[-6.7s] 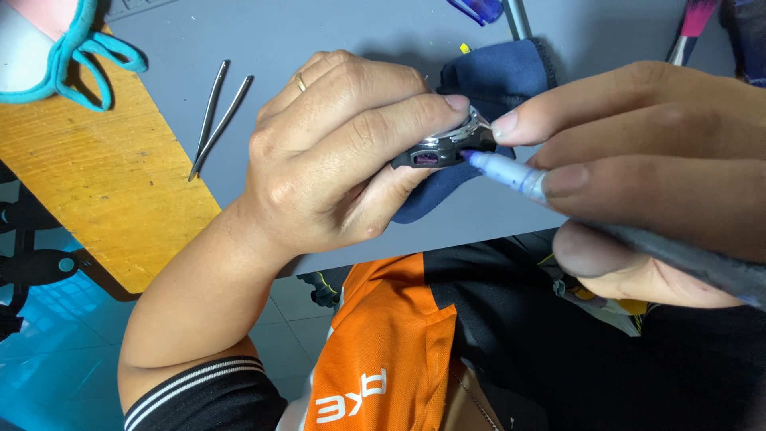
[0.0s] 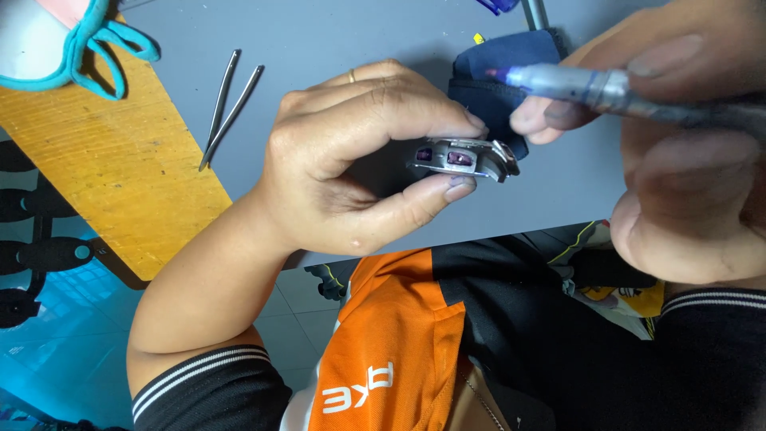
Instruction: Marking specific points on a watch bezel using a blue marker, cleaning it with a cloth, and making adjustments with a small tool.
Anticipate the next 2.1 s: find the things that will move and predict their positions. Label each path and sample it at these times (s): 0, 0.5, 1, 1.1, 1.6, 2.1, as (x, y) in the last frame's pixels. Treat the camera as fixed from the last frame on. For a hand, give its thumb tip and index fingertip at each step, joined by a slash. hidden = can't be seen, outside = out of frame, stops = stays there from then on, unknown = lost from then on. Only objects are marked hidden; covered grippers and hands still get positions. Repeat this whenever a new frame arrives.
metal watch case with bezel: (464, 158) (456, 159) (435, 155) stops
blue marker: hidden hidden (630, 193) (631, 199) (617, 223) (616, 223)
left hand: (475, 176)/(471, 133) (465, 171)/(468, 127) (443, 167)/(453, 113) stops

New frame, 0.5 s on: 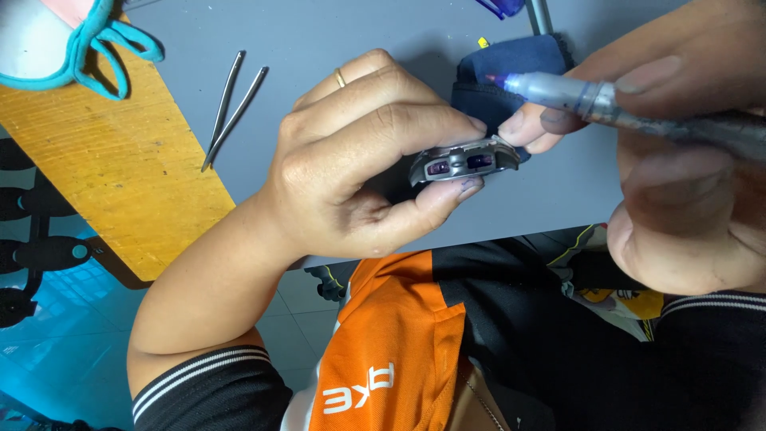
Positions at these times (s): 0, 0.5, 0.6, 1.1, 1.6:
metal watch case with bezel: (463, 162) (442, 157) stops
blue marker: hidden (637, 197) (638, 203) (624, 227) (623, 227)
left hand: (473, 174)/(476, 130) (451, 170)/(461, 116) stops

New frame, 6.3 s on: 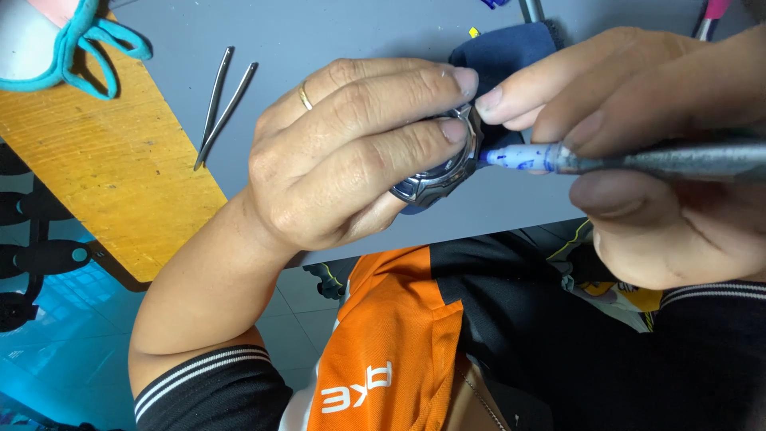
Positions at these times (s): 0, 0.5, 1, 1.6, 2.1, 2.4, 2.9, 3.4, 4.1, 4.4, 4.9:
metal watch case with bezel: (443, 162) (424, 143) (430, 147) (433, 145) (446, 138) (449, 144) (437, 168) (418, 188) (435, 195) (422, 204) (420, 199)
blue marker: hidden hidden (604, 147) (596, 168) (581, 186) (577, 186) (557, 185) (546, 213) (575, 191) (558, 223) (552, 244)
left hand: (437, 147)/(459, 126) (430, 163)/(423, 126) (453, 183)/(443, 124) (417, 182)/(432, 101) (414, 167)/(477, 54) (417, 182)/(474, 51) (410, 246)/(469, 61) (371, 246)/(472, 99) (362, 210)/(459, 156) (350, 206)/(454, 167) (357, 197)/(455, 165)

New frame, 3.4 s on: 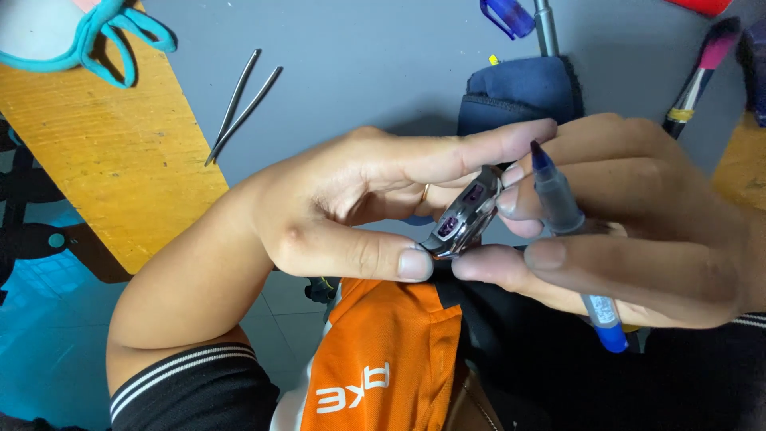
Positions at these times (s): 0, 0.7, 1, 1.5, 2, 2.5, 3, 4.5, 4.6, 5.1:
metal watch case with bezel: (464, 214) (483, 223) (476, 232) (474, 228) (380, 155) (414, 136) (408, 166) (420, 276) (422, 281) (407, 291)
blue marker: (577, 245) (611, 226) (599, 254) (593, 272) (638, 111) (643, 111) (646, 110) (603, 22) stops
dark blue cloth: (517, 99) (517, 99) (517, 99) (517, 99) (517, 99) (517, 99) (517, 99) (493, 262) (488, 267) (450, 285)
left hand: (426, 268)/(526, 138) (422, 234)/(511, 190) (419, 232)/(512, 201) (427, 224)/(510, 198) (370, 91)/(415, 139) (402, 123)/(387, 111) (386, 172)/(385, 127) (400, 290)/(410, 251) (404, 289)/(400, 265) (387, 306)/(398, 282)
right hand: (470, 253)/(546, 254) (472, 256)/(569, 233) (462, 250)/(565, 270) (460, 240)/(572, 294) (570, 107)/(621, 23) unknown

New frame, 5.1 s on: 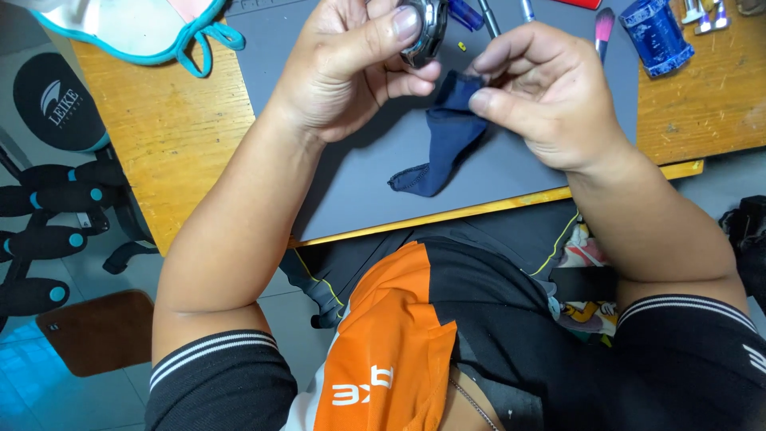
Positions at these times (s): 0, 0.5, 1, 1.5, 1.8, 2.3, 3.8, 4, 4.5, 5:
metal watch case with bezel: (424, 29) (416, 13) outside outside outside (437, 8) (437, 7) (435, 10) stops
dark blue cloth: (450, 134) (500, 117) (499, 58) (509, 55) (502, 61) (501, 88) (520, 48) (517, 52) (511, 62) (514, 61)
left hand: (413, 29)/(417, 41) (404, 10)/(387, 33) (433, 19)/outside (447, 27)/outside (444, 25)/outside (451, 40)/outside (449, 31)/outside (450, 28)/outside (454, 31)/outside (454, 29)/outside
right hand: (470, 97)/(480, 66) (520, 28)/(530, 1) (469, 20)/outside (464, 19)/(482, 12) (468, 18)/(470, 4) (472, 16)/(485, 7) (466, 22)/(494, 21) (474, 22)/(475, 36) (461, 34)/(485, 45) (457, 38)/(496, 52)

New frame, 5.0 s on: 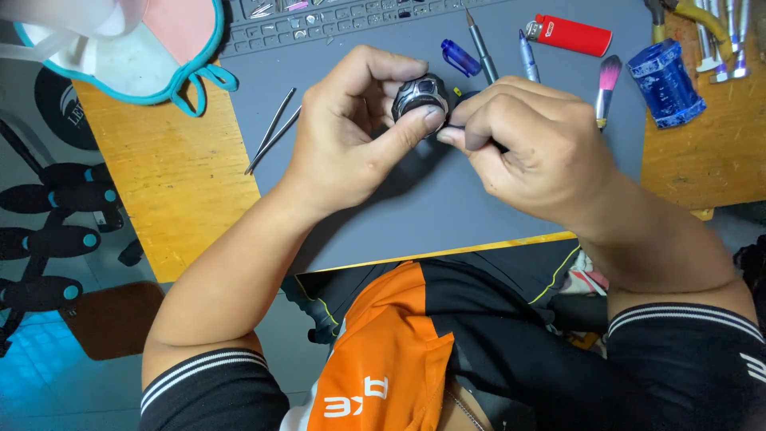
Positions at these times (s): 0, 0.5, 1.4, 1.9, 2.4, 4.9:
metal watch case with bezel: (420, 102) (419, 109) (416, 113) (356, 58) (380, 97) (409, 82)
blue marker: (528, 57) (528, 57) (528, 57) (528, 57) (528, 57) (578, 63)
dark blue cloth: (500, 146) (493, 129) (478, 116) (483, 193) stops
pink-bristled brush: (602, 114) (602, 114) (602, 114) (602, 114) (572, 158) hidden
left hand: (437, 116)/(420, 76) (435, 125)/(415, 88) (431, 127)/(407, 87) (336, 42)/(338, 9) (367, 88)/(370, 64) (394, 73)/(420, 40)
right hand: (442, 123)/(479, 146) (440, 129)/(502, 146) (439, 139)/(509, 166) (421, 219)/(419, 175) (593, 149)/(561, 131) (564, 69)/(543, 37)

